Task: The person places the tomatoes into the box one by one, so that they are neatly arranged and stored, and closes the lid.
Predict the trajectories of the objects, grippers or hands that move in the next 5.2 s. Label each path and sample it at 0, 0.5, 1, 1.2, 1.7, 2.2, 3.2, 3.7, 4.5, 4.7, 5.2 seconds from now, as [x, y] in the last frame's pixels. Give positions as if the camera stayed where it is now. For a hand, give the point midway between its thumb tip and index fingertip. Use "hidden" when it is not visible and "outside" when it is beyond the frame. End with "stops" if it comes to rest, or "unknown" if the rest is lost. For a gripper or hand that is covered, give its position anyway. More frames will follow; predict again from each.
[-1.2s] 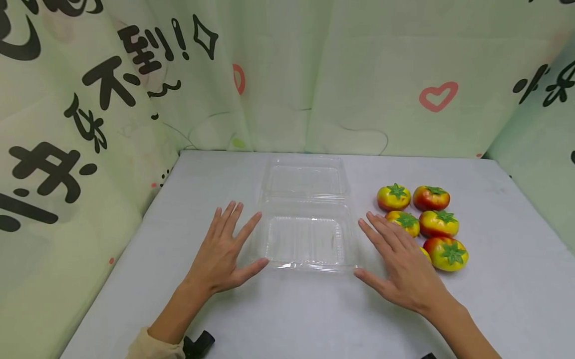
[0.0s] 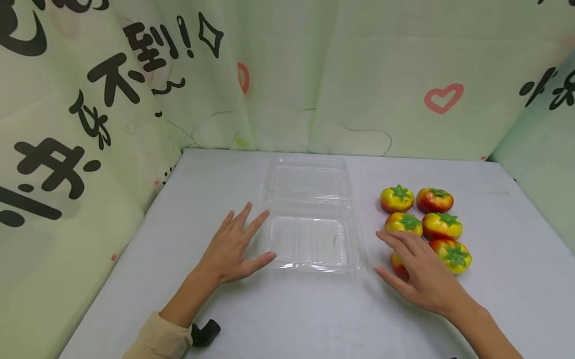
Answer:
red and yellow tomato: [408, 262] [408, 262] [408, 262] [408, 262] [408, 263] [408, 262] [397, 260] [393, 253] [385, 237] [382, 233] [373, 226]
right hand: [382, 252] [391, 254] [392, 258] [392, 259] [394, 262] [395, 262] [385, 259] [381, 252] [375, 237] [373, 234] [364, 228]

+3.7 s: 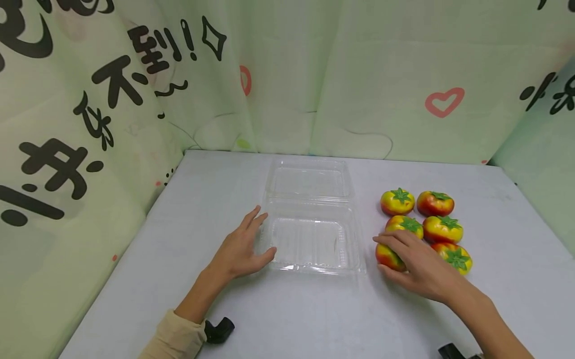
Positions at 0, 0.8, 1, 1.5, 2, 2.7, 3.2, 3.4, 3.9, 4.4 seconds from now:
red and yellow tomato: [394, 254] [387, 239] [384, 236] [374, 230] [364, 227] [352, 223] [347, 219] [345, 218] [338, 214] [326, 215]
right hand: [381, 255] [376, 239] [373, 236] [365, 230] [356, 227] [345, 222] [340, 217] [338, 216] [331, 213] [319, 214]

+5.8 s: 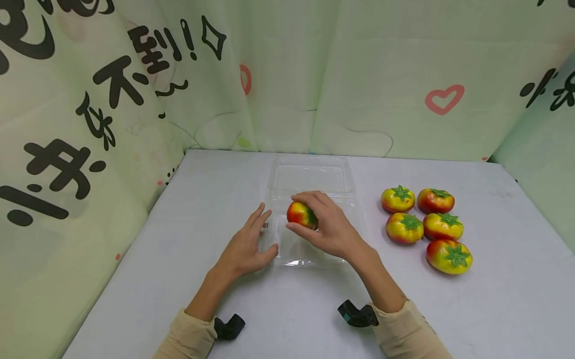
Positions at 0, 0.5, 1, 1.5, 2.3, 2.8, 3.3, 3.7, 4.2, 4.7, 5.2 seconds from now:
red and yellow tomato: [303, 214] [296, 215] [290, 213] [286, 212] [285, 216] [284, 217] [284, 223] [285, 222] [284, 225] [285, 226] [284, 220]
right hand: [298, 213] [291, 212] [290, 210] [288, 208] [286, 213] [285, 213] [286, 212] [285, 214] [284, 225] [286, 225] [288, 220]

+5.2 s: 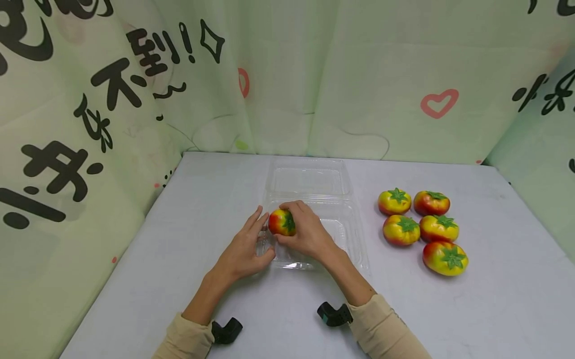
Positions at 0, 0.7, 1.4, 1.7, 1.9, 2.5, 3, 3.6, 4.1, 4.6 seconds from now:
right hand: [286, 222] [288, 216] [289, 215] [293, 215] [297, 215] [310, 215] [323, 215] [337, 216] [348, 217] [357, 219]

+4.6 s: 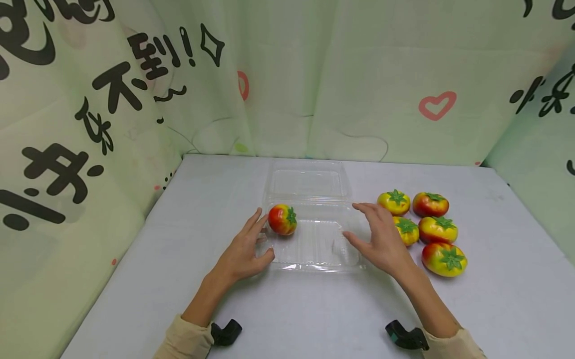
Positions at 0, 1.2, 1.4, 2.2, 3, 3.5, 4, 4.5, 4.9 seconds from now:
right hand: [356, 220] [376, 220] [378, 220] [389, 222] [397, 227] [398, 228] [398, 228] [396, 226] [392, 223]

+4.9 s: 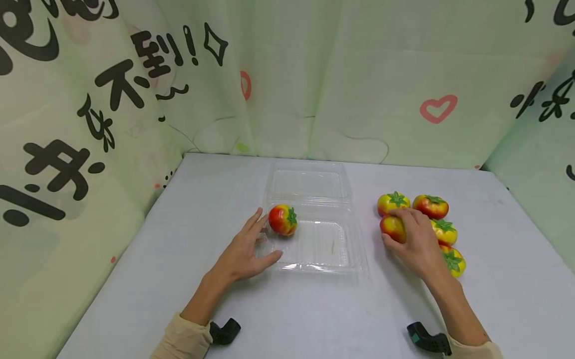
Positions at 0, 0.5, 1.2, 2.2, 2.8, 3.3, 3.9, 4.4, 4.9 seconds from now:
red and yellow tomato: [396, 227] [389, 223] [379, 215] [353, 210] [338, 212] [328, 216] [320, 221] [312, 224] [305, 230]
right hand: [392, 225] [387, 220] [377, 214] [352, 212] [337, 213] [328, 217] [320, 221] [311, 225] [304, 230]

